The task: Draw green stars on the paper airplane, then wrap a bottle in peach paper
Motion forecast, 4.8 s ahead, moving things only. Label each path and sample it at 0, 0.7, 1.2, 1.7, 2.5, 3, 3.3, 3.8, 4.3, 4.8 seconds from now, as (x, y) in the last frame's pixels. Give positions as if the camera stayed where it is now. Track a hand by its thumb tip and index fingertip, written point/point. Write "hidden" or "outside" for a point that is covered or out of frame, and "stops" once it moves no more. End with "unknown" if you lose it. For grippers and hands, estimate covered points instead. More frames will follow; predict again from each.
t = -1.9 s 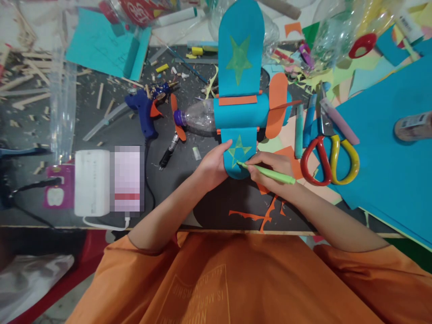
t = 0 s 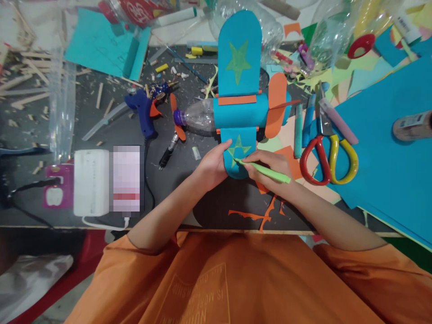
light green marker: (264, 170) (268, 171) (270, 171) (265, 171) (267, 174) (267, 173) (267, 173) (273, 168) (273, 172) (269, 172)
right hand: (243, 166)/(241, 169) (245, 167)/(245, 172) (247, 165)/(247, 171) (244, 167)/(243, 170) (242, 169)/(243, 171) (242, 166)/(245, 170) (242, 166)/(245, 170) (247, 160)/(250, 164) (245, 164)/(250, 167) (242, 166)/(245, 170)

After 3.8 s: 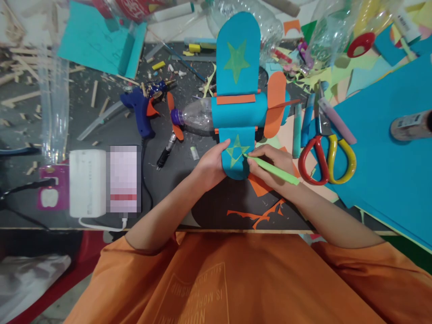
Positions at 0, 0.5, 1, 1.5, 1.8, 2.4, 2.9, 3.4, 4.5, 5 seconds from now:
light green marker: (272, 168) (271, 172) (268, 173) (269, 172) (270, 172) (272, 172) (272, 169) (283, 164) (277, 155) (278, 153)
left hand: (231, 138)/(247, 134) (231, 138)/(248, 133) (230, 139)/(248, 133) (230, 139)/(247, 135) (230, 139)/(248, 134) (231, 139)/(249, 134) (231, 139)/(246, 133) (230, 138)/(247, 134) (233, 145)/(247, 143) (233, 144)/(248, 140)
right hand: (246, 160)/(249, 164) (244, 164)/(248, 168) (241, 166)/(244, 170) (243, 165)/(246, 170) (242, 166)/(247, 170) (243, 165)/(249, 171) (245, 161)/(250, 167) (251, 155)/(252, 160) (251, 150)/(259, 159) (251, 150)/(261, 159)

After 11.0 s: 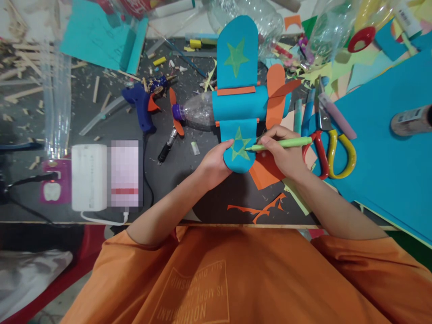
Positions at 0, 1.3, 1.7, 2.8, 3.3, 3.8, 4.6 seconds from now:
light green marker: (280, 144) (268, 150) (266, 154) (267, 153) (268, 150) (266, 154) (269, 154)
right hand: (257, 136)/(262, 147) (250, 147)/(250, 147) (247, 152)/(248, 155) (248, 151)/(249, 154) (250, 147)/(249, 149) (247, 152)/(248, 154) (249, 151)/(251, 156)

